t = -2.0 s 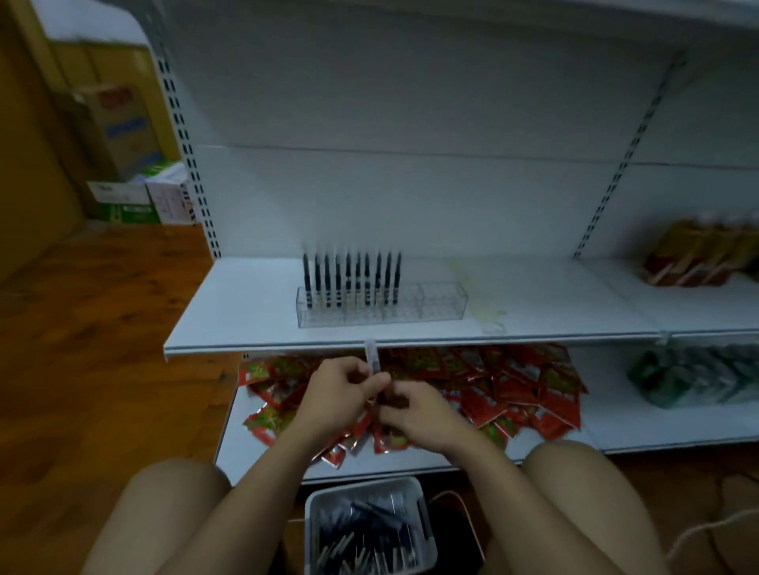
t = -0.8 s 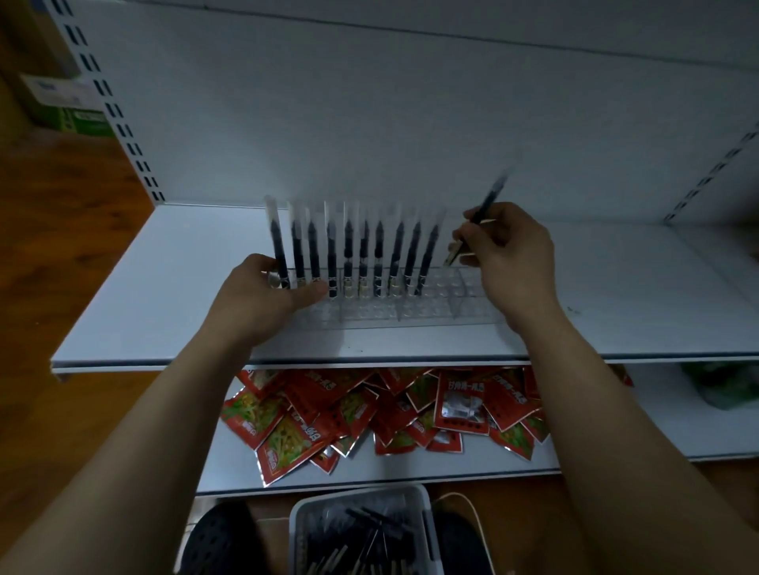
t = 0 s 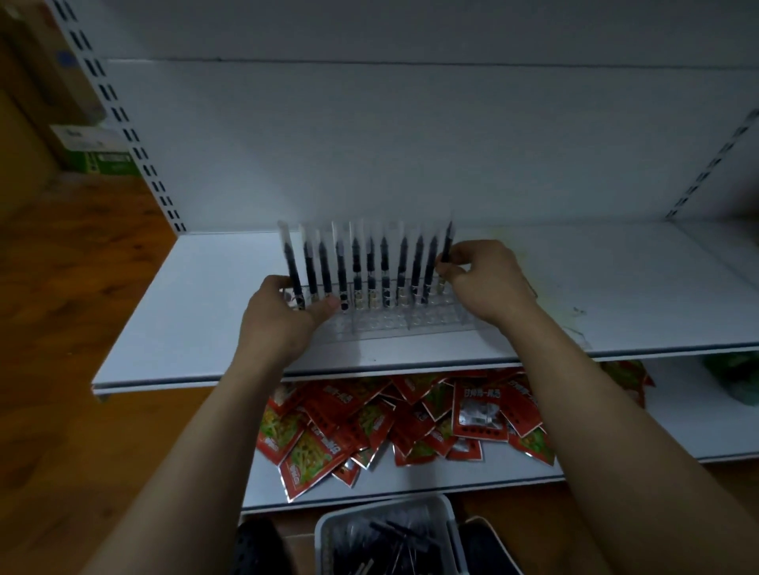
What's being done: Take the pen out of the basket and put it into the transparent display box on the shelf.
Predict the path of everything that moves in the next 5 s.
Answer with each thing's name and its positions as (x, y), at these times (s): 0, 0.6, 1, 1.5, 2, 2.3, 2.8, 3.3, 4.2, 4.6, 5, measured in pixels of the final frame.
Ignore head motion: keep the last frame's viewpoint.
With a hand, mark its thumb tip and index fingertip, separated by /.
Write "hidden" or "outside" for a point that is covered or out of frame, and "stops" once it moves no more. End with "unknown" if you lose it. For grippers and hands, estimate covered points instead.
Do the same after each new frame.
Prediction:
black pen with clear cap: hidden hidden hidden hidden hidden hidden hidden hidden (389, 515) (438, 413) (491, 246)
left hand: (337, 289)/(290, 271) (337, 293)/(290, 271) (343, 358)/(300, 328) (340, 363)/(298, 304) (334, 358)/(298, 304) (374, 399)/(356, 384) outside (370, 547)/(373, 562) (353, 473)/(338, 459) (361, 383)/(346, 363) (317, 289)/(308, 300)
right hand: (439, 260)/(442, 250) (435, 282)/(454, 249) (423, 374)/(430, 376) (467, 349)/(489, 286) (468, 356)/(486, 291) (433, 390)/(430, 389) outside (398, 553)/(405, 550) (415, 539)/(384, 545) (449, 474)/(426, 441) (492, 237)/(495, 216)

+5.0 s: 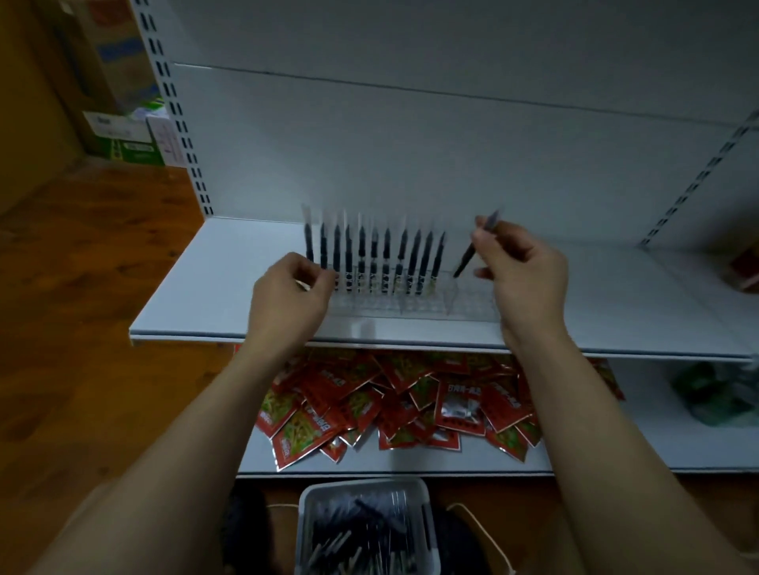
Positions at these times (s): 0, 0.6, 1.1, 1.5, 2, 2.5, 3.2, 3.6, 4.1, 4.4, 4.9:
black pen with clear cap: (477, 243) (468, 237) (449, 260) stops
black pen with clear cap: hidden hidden hidden hidden hidden hidden hidden (376, 487) (421, 377) (481, 271) (465, 259)
left hand: (332, 264)/(323, 273) (341, 268)/(312, 255) (342, 268)/(298, 252) (333, 285)/(284, 251) (385, 434)/(371, 428) (355, 528)/(349, 545) (347, 507)/(346, 516) (356, 456)/(348, 458) (365, 356)/(354, 343) (353, 303)/(313, 280) (371, 268)/(318, 264)
right hand: (476, 232)/(481, 216) (471, 218)/(468, 213) (447, 250)/(446, 248) (451, 266)/(464, 244) (392, 444)/(393, 452) outside/(384, 570) (369, 543)/(372, 538) (384, 491)/(364, 471) (407, 377)/(408, 371) (474, 260)/(484, 247) (462, 251)/(465, 253)

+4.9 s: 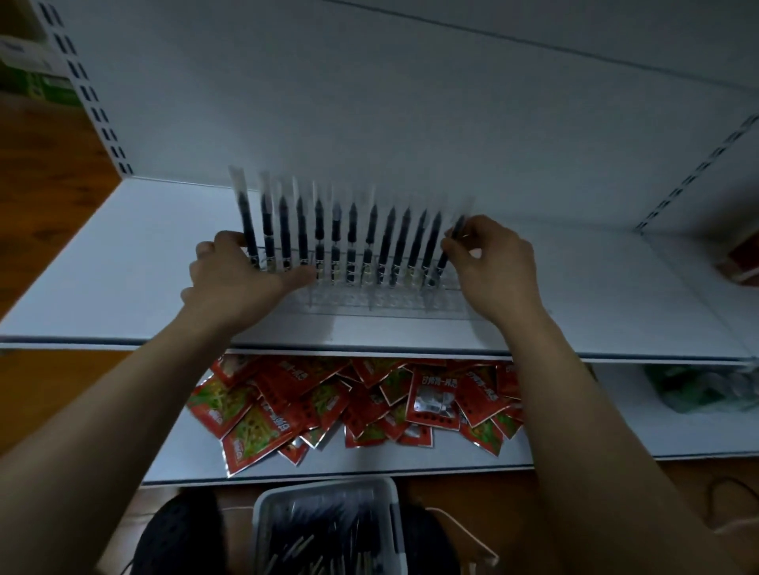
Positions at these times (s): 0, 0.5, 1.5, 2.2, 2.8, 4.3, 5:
black pen with clear cap: hidden hidden hidden hidden hidden (482, 229) (461, 248)
left hand: (329, 258)/(265, 246) (329, 257)/(256, 238) (309, 551)/(296, 551) (323, 526)/(320, 527) (327, 502)/(321, 503) (279, 252)/(221, 235) (263, 290)/(188, 255)
right hand: (448, 236)/(451, 238) (445, 246)/(446, 249) (375, 561)/(381, 515) (355, 561)/(357, 573) (354, 543)/(359, 552) (488, 217)/(490, 224) (485, 281)/(512, 248)

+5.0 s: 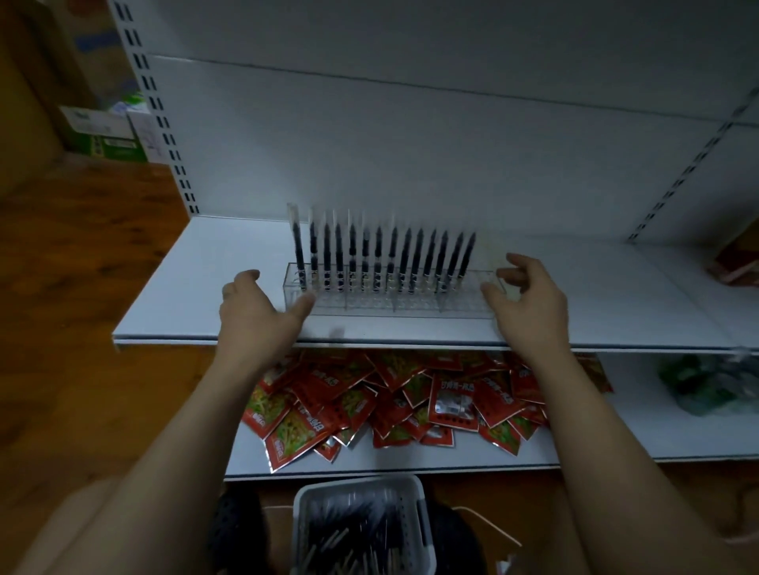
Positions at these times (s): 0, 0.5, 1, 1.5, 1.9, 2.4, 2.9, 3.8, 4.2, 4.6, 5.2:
black pen with clear cap: hidden hidden hidden hidden hidden (377, 428) (509, 242) (482, 256) stops
left hand: (313, 293)/(254, 269) (368, 447)/(345, 433) (340, 487)/(326, 457) (309, 524)/(301, 541) (312, 490)/(310, 496) (317, 384)/(308, 379) (296, 292)/(270, 272) (331, 269)/(285, 257) (331, 273)/(279, 250) (359, 393)/(337, 377) (342, 524)/(323, 511)
right hand: (485, 280)/(506, 254) (390, 445)/(389, 432) (382, 559)/outside outside (357, 556)/(356, 560) (385, 458)/(385, 465) (489, 262)/(491, 250) (472, 267)/(472, 261) (486, 272)/(505, 250) (443, 361)/(437, 345) (405, 557)/(410, 571)

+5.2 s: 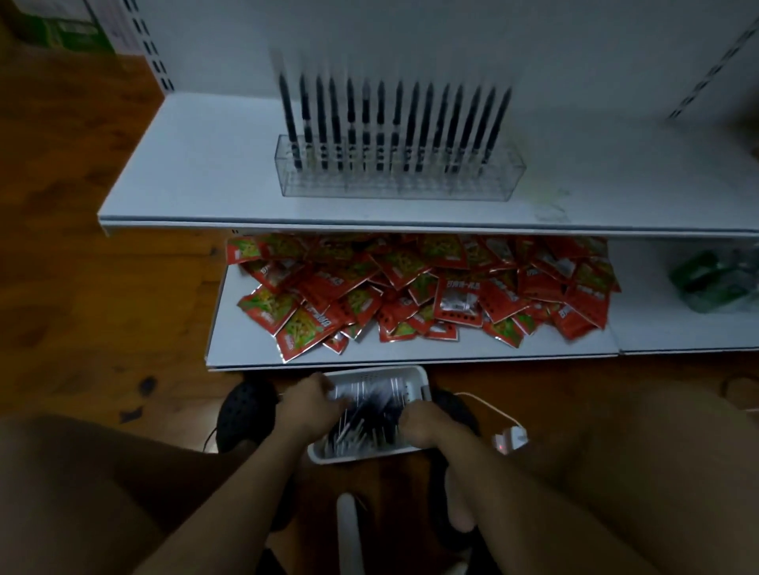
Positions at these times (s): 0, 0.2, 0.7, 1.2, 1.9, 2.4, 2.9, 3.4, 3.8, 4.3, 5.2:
black pen with clear cap: hidden hidden hidden hidden (435, 260) (564, 95) (521, 120) (511, 132) stops
left hand: (351, 398)/(333, 389) (351, 392)/(339, 388) (363, 397)/(353, 397) (366, 391)/(359, 397) (396, 259)/(381, 249) (308, 130)/(256, 126) (339, 140)/(294, 136) (338, 150)/(265, 127) (361, 222)/(325, 200) (357, 357)/(337, 347) (333, 393)/(321, 389)
right hand: (409, 427)/(414, 435) (394, 435)/(397, 425) (383, 433)/(388, 422) (400, 412)/(400, 415) (422, 267)/(425, 277) (577, 71)/(575, 72) (528, 100)/(521, 112) (508, 126)/(518, 115) (503, 170)/(505, 149) (403, 348)/(394, 354) (350, 427)/(349, 415)

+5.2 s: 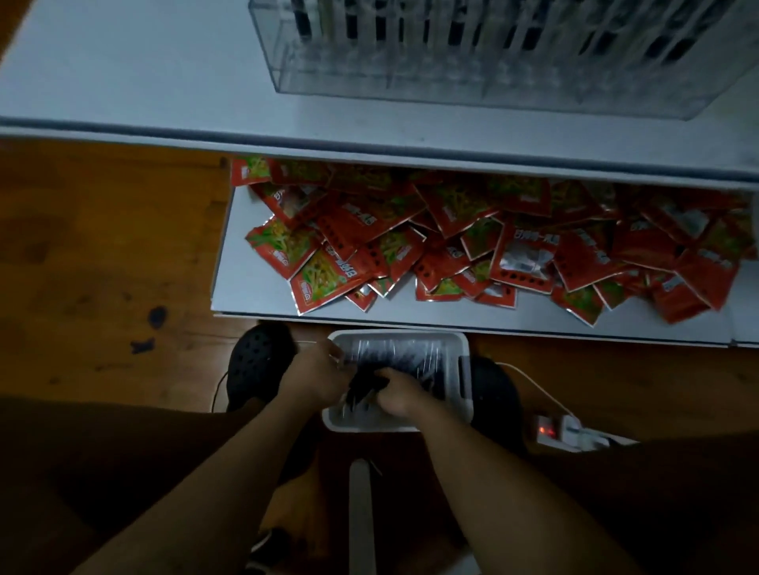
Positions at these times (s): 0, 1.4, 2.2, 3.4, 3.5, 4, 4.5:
black pen with clear cap: hidden (394, 337) outside outside outside outside hidden
left hand: (354, 366)/(340, 356) (372, 287)/(347, 256) outside (316, 162)/(286, 149) (351, 243)/(328, 227) (363, 412)/(357, 399) (376, 381)/(370, 379)
right hand: (372, 396)/(372, 378) (381, 330)/(408, 351) outside (385, 159)/(381, 162) (409, 256)/(397, 250) (420, 401)/(416, 403) (412, 391)/(410, 388)

